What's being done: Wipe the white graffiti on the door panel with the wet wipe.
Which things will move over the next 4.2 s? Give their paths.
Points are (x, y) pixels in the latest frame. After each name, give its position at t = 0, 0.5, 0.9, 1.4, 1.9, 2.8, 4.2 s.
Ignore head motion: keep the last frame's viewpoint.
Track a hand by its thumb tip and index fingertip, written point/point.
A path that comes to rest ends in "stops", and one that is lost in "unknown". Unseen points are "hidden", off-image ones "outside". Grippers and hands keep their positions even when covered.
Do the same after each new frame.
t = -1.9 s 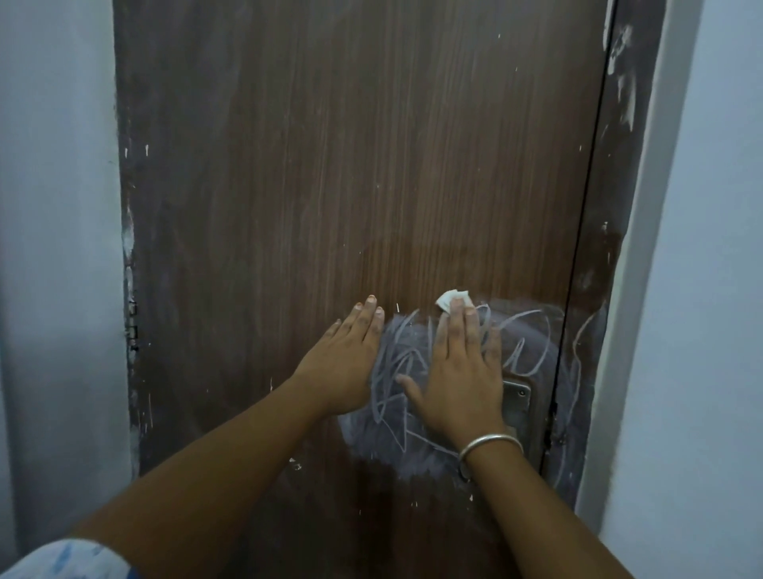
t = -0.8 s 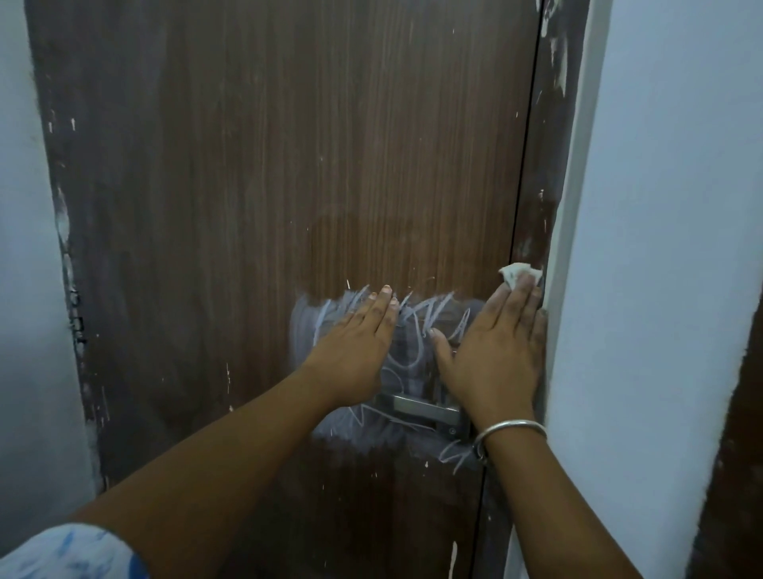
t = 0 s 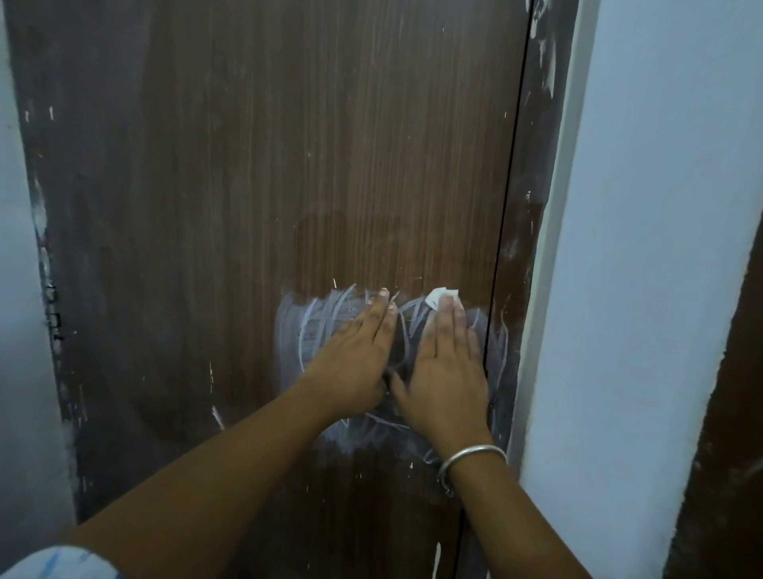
white wet wipe: (444, 300) (426, 293) (411, 279) (386, 278) (359, 292) (336, 289) (297, 299)
left hand: (379, 365)/(393, 294) (360, 363)/(363, 294) (335, 359)/(340, 297) (313, 363)/(312, 298) (316, 365)/(313, 301) (353, 319)/(351, 302) (311, 345)/(294, 288)
right hand: (382, 359)/(439, 298) (367, 355)/(421, 296) (348, 347)/(402, 284) (332, 348)/(380, 282) (325, 363)/(358, 295) (320, 358)/(339, 296) (360, 412)/(365, 412)

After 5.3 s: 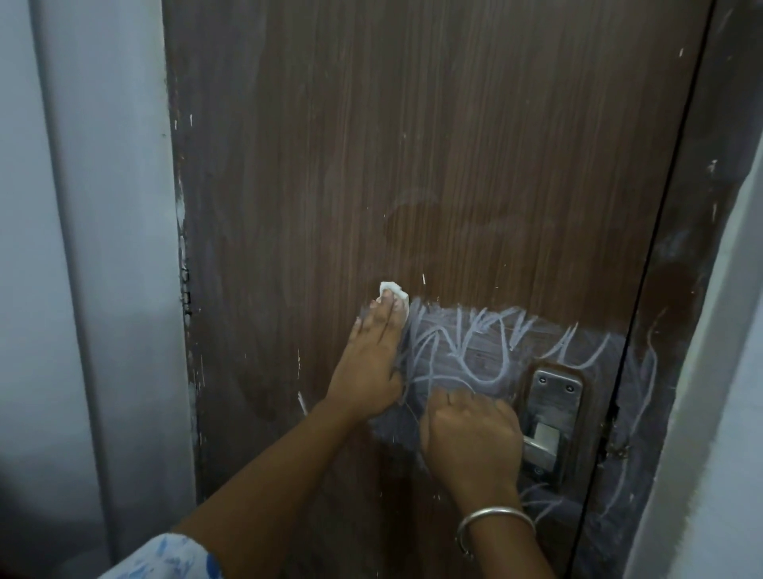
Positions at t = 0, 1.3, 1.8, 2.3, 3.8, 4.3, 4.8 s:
white wet wipe: (395, 296) (579, 320) (616, 325) (656, 331) (632, 375) (622, 398) (601, 455)
left hand: (395, 364)/(399, 296) (531, 353)/(584, 330) unknown
right hand: (443, 427)/(447, 427) (425, 459)/(430, 460) unknown

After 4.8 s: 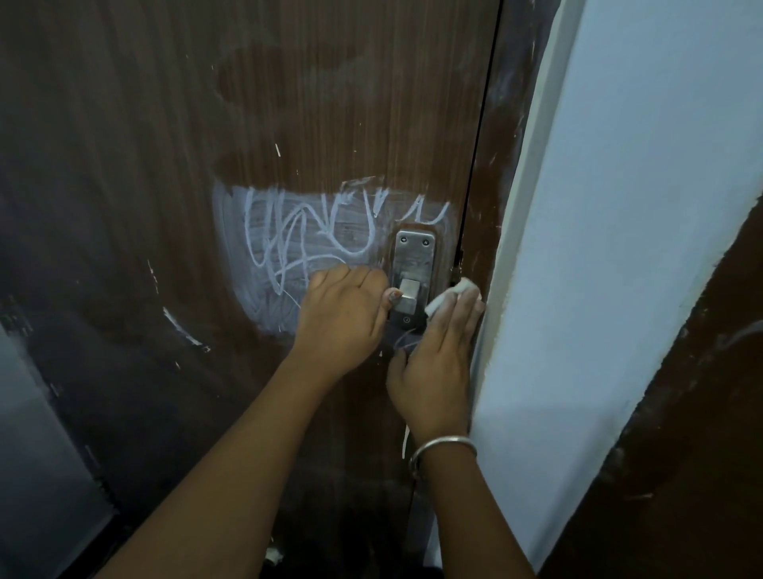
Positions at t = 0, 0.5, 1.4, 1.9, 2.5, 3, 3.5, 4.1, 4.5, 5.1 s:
white wet wipe: (452, 295) (450, 353) (457, 307) (437, 352) (397, 335) (379, 358) (412, 351) (421, 334) (420, 360) (445, 272)
left hand: (390, 285)/(376, 296) (390, 287)/(374, 296) (388, 288)/(375, 292) (389, 287)/(376, 292) (340, 359)/(318, 298) (331, 383)/(315, 329) (319, 395)/(303, 339) (325, 399)/(308, 347) (331, 404)/(316, 349) (356, 369)/(344, 305)
right hand: (404, 346)/(457, 294) (396, 402)/(450, 353) (410, 351)/(460, 309) (390, 404)/(435, 352) (351, 398)/(383, 335) (359, 421)/(376, 354) (368, 402)/(411, 350) (358, 382)/(412, 333) (370, 426)/(407, 365) (440, 337)/(441, 274)

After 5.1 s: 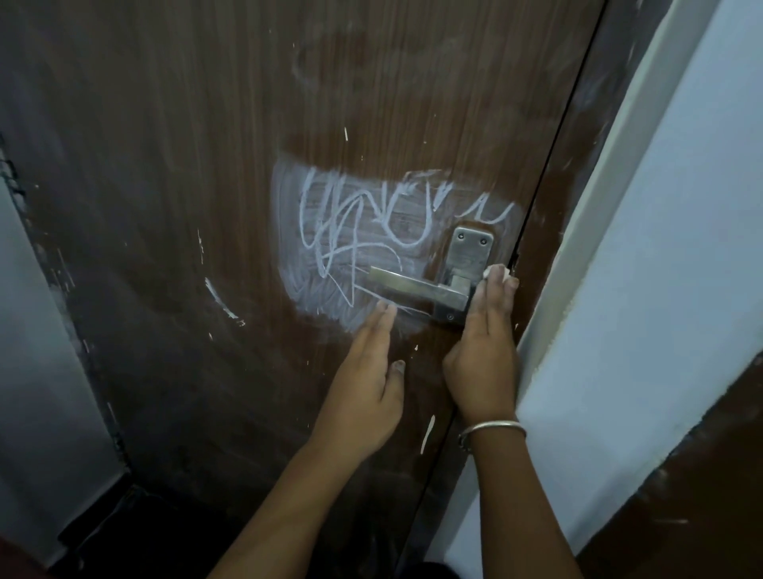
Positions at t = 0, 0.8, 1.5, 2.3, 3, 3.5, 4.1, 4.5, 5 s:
white wet wipe: (496, 273) (509, 205) (518, 207) (353, 250) (302, 201) (272, 157) (280, 153) (314, 165) (351, 178)
left hand: (401, 359)/(397, 294) (385, 327)/(378, 260) (362, 327)/(353, 264) (365, 265)/(362, 246) (317, 221)/(301, 188) (316, 201)/(276, 146) (323, 218)/(289, 149) (335, 238)/(326, 165) (346, 250)/(364, 171)
right hand: (482, 337)/(492, 275) (473, 266)/(501, 207) (461, 249)/(514, 204) (363, 277)/(357, 254) (366, 296)/(373, 286) (366, 297)/(371, 289) (366, 297)/(371, 290) (370, 296)/(370, 290) (363, 307)/(368, 294)

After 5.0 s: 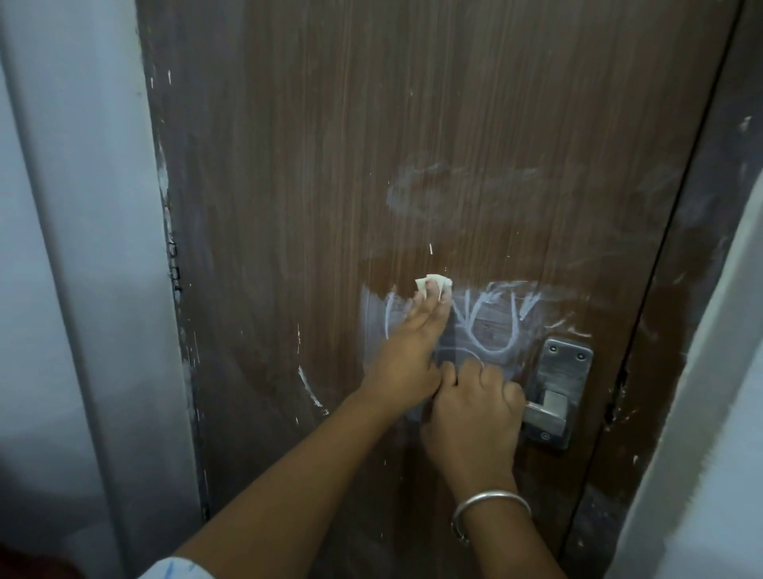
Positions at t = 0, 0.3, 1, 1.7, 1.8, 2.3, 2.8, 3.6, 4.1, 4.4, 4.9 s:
white wet wipe: (434, 286) (424, 279) (467, 287) (489, 295) (513, 284) (523, 280) (566, 311) (519, 317) (517, 335) (516, 331) (479, 325)
left hand: (428, 354)/(447, 281) (441, 343)/(439, 270) (484, 327)/(478, 282) (471, 354)/(471, 313) (465, 360)/(467, 324) (466, 369)/(472, 379) (466, 370)/(468, 383) (466, 371)/(467, 387) stops
right hand: (444, 415)/(450, 402) (439, 425)/(445, 410) (485, 379)/(487, 355) (504, 328)/(504, 309) (527, 305)/(528, 299) (537, 299)/(541, 293) (584, 326)/(587, 333) (531, 321)/(538, 326) (548, 347)/(552, 361) (534, 348)/(539, 350) (500, 337)/(502, 339)

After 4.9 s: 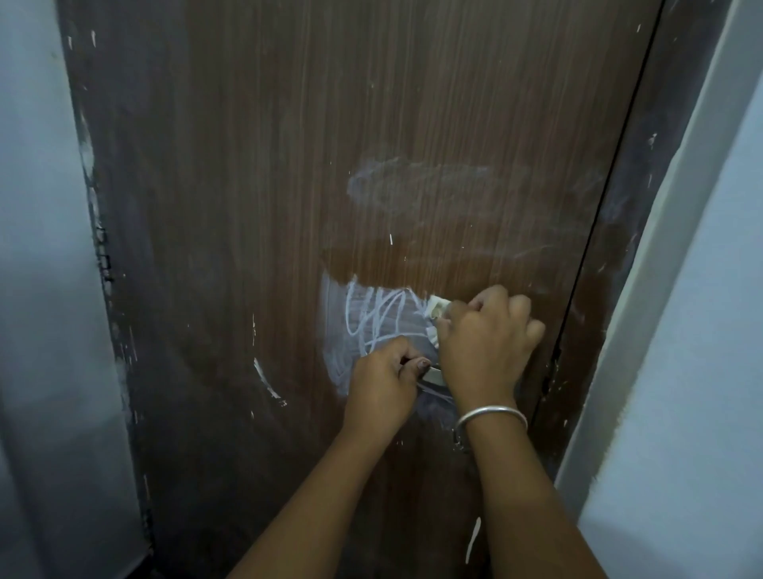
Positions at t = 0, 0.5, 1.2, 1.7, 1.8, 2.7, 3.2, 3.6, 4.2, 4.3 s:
white wet wipe: (436, 312) (415, 312) (430, 314) (435, 306) (431, 301) (382, 293) (420, 313) (381, 303) (381, 291) (402, 298)
left hand: (422, 356)/(423, 369) (419, 358)/(425, 368) (426, 330)/(429, 312) (434, 313)/(433, 308) (429, 305)/(430, 301) (387, 297)/(386, 296) (419, 320)/(416, 321) (385, 307)/(385, 307) (385, 295)/(385, 300) (401, 305)/(396, 308)
right hand: (455, 322)/(457, 324) (433, 309)/(434, 314) (452, 318)/(448, 308) (464, 319)/(458, 310) (462, 319)/(456, 311) (454, 324)/(449, 314) (450, 326)/(447, 318) (442, 326)/(441, 319) stops

